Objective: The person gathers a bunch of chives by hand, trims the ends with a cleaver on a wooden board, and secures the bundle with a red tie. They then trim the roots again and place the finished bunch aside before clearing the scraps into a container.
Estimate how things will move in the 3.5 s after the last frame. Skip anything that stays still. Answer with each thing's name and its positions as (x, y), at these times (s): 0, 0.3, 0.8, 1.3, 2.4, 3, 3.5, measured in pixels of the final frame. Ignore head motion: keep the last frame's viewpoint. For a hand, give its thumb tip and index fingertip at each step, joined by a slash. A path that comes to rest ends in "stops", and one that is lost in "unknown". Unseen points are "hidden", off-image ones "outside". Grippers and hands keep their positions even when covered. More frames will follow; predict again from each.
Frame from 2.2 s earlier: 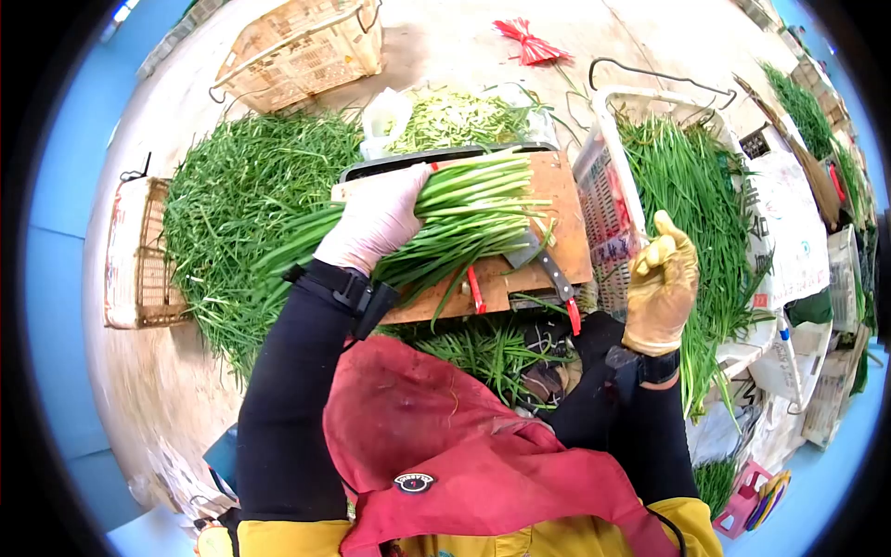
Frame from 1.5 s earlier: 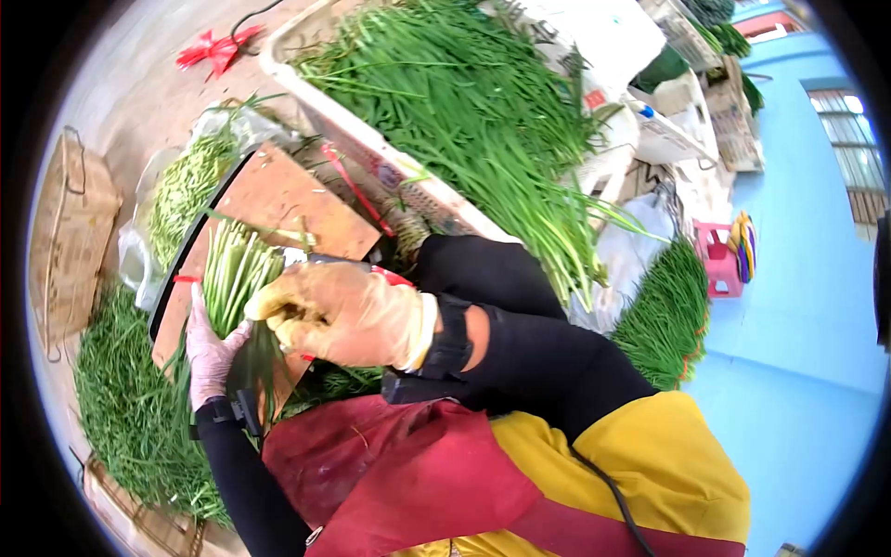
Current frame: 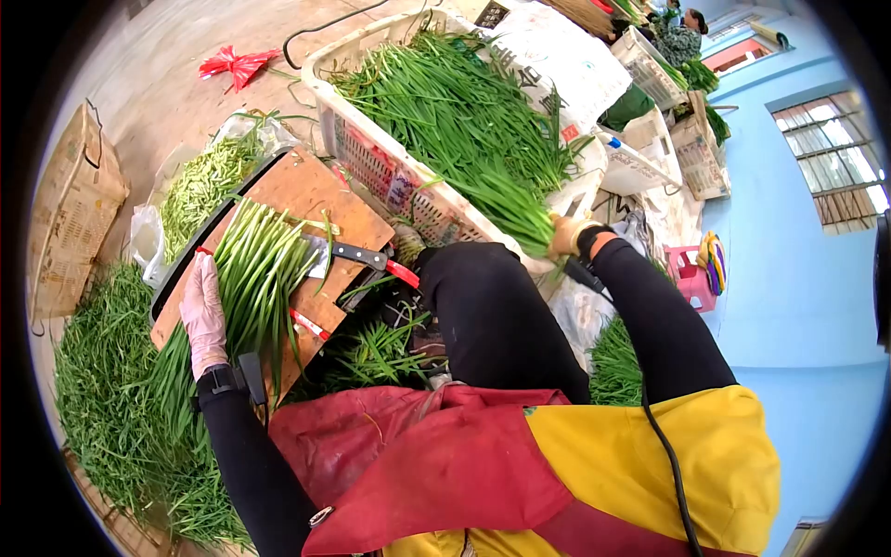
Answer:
bunch of leafy untrimmed chives: (504, 202) (558, 177) (529, 188) (533, 196) (389, 320) (357, 350) (283, 401)
left hand: (209, 263)/(201, 253) (198, 271)/(190, 257) (274, 289)/(262, 270) (365, 291)/(348, 271) (303, 308)/(344, 240) (322, 362)/(323, 286) (312, 413)/(296, 368)
right hand: (553, 254)/(555, 217) (604, 222)/(597, 196) (548, 230)/(561, 207) (561, 235)/(552, 225) (498, 238)/(497, 223) (498, 314)/(450, 271) (401, 431)/(338, 399)

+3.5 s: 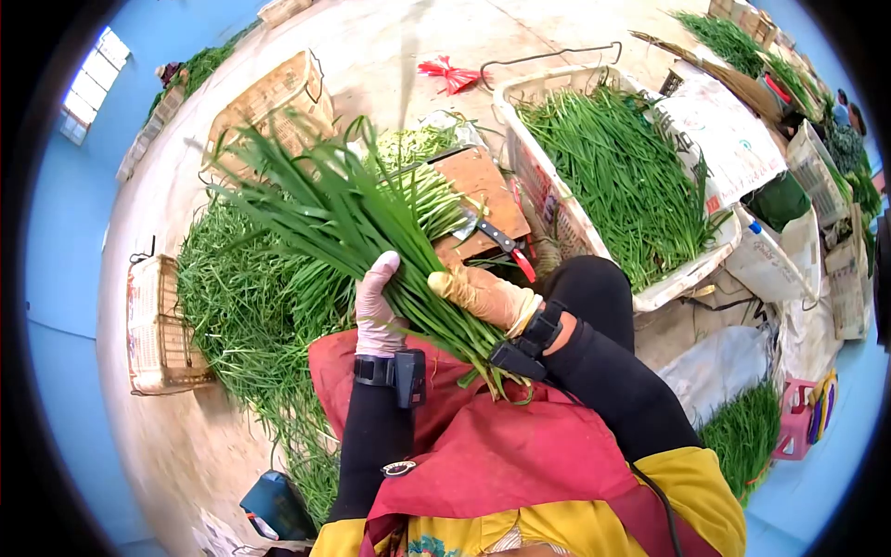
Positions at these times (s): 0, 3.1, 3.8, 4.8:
bunch of leafy untrimmed chives: (383, 253) (430, 184) (393, 205) (333, 250)
left hand: (393, 257)/(403, 236) (442, 224)/(419, 186) (444, 237)/(426, 224) (360, 224)/(356, 223)
right hand: (432, 279)/(413, 257) (419, 212)/(408, 195) (404, 215)/(388, 206) (450, 250)/(448, 220)

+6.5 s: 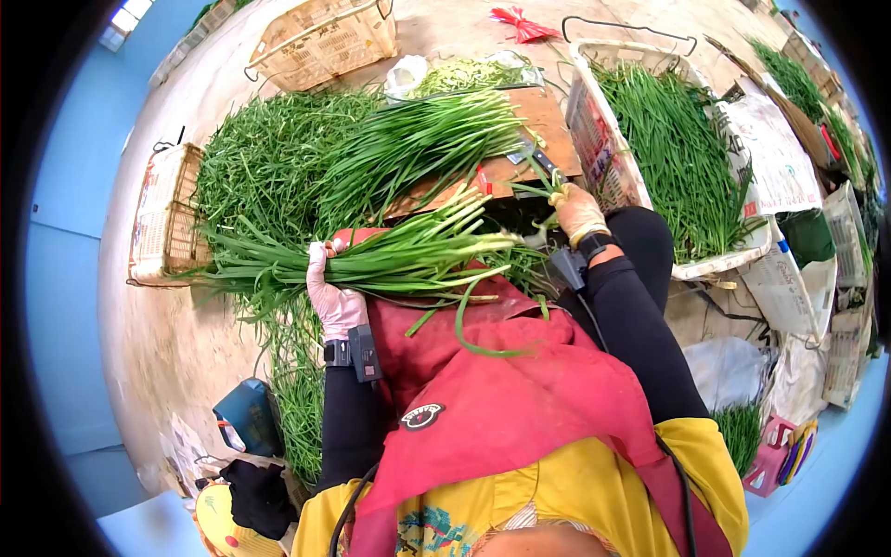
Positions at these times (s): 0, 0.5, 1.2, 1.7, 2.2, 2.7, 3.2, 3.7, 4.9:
left hand: (313, 244)/(323, 247) (335, 250)/(334, 245) (366, 249)/(367, 245) (338, 262)/(336, 260) (349, 266)/(340, 257) (356, 264)/(346, 256) (361, 259)/(354, 254) (369, 252)/(361, 245) (371, 240)/(372, 230)
right hand: (553, 191)/(557, 191) (449, 244)/(464, 243) (477, 245)/(484, 245) (510, 208)/(512, 199) (487, 198)/(497, 203) (463, 249)/(489, 254) (468, 242)/(464, 241) (476, 239)/(479, 242) (488, 247)/(486, 251)

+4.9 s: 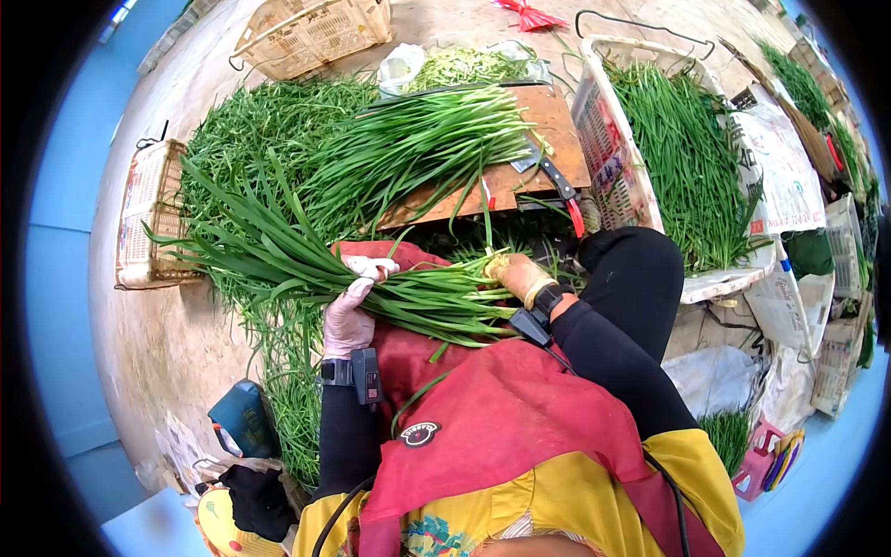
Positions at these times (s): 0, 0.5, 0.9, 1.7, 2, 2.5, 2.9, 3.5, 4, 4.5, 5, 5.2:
bunch of leafy untrimmed chives: (355, 288) (350, 292) (354, 294) (344, 303) (343, 309) (334, 315) (317, 330) (310, 336) (323, 311) (363, 257) (399, 249) (387, 271)
single chive stalk: hidden hidden hidden hidden hidden (497, 247) (477, 256) (477, 247) (485, 133) hidden hidden hidden
left hand: (367, 282)/(367, 268) (368, 292)/(357, 279) (366, 295)/(359, 288) (348, 304)/(347, 302) (345, 309)/(342, 303) (320, 307)/(322, 311) (296, 326)/(299, 322) (294, 335)/(295, 329) (316, 304)/(317, 305) (343, 248)/(335, 255) (358, 230)/(346, 234) (353, 249)/(341, 254)
right hand: (490, 267)/(487, 270) (493, 239)/(494, 231) (481, 245)/(475, 233) (506, 227)/(506, 226) (525, 224)/(532, 224) (554, 203)/(563, 205) (536, 237)/(519, 219) (565, 210)/(553, 210) (605, 135)/(591, 124) (515, 92)/(512, 89) (460, 231)/(455, 230) (463, 252)/(456, 249)

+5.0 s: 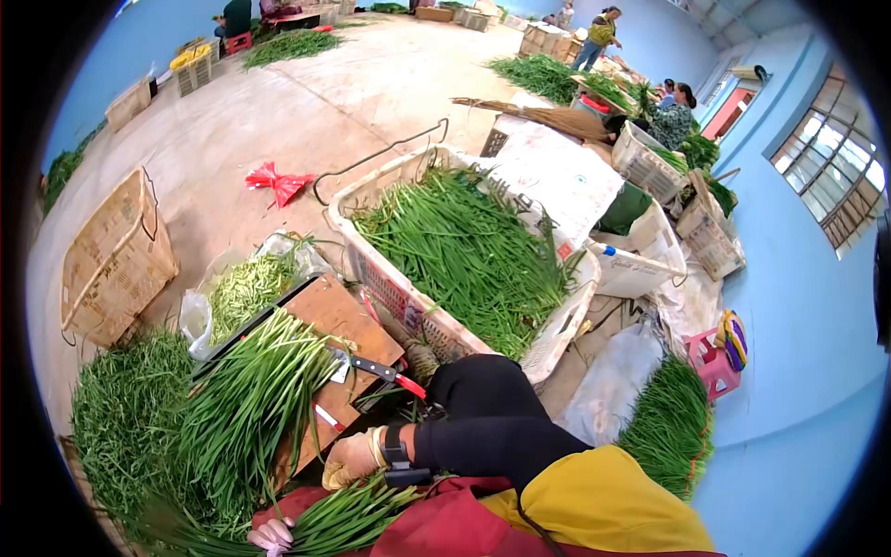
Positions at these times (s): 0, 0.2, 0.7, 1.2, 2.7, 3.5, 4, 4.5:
bunch of leafy untrimmed chives: (306, 526) (312, 544) outside outside outside outside outside outside
left hand: (271, 535)/(265, 539) (278, 545)/(273, 551) outside outside outside outside stops
right hand: (335, 484)/(330, 479) (349, 499)/(343, 495) (368, 480)/(360, 478) (388, 519)/(356, 474) (378, 539)/(345, 554) (425, 468)/(413, 456) (360, 512)/(356, 512) (375, 492)/(356, 478)

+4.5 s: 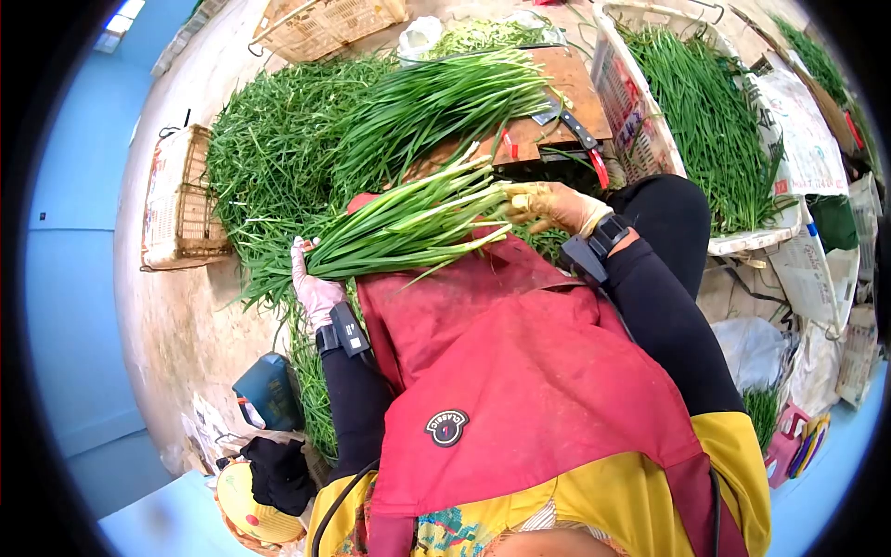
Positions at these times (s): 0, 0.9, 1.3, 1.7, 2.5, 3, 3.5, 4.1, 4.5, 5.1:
left hand: (292, 244)/(299, 236) (285, 245)/(292, 234) (288, 248)/(294, 241) (288, 250)/(295, 241) (283, 246)/(288, 236) (279, 242)/(285, 233) (274, 251)/(280, 240) stops
right hand: (514, 200)/(501, 190) (479, 203)/(468, 181) (558, 198)/(554, 188) (493, 219)/(493, 224) (458, 234)/(460, 210) (471, 218)/(470, 208) (545, 213)/(544, 204) (521, 200)/(520, 201) (463, 256)/(457, 243) (535, 244)/(533, 245)

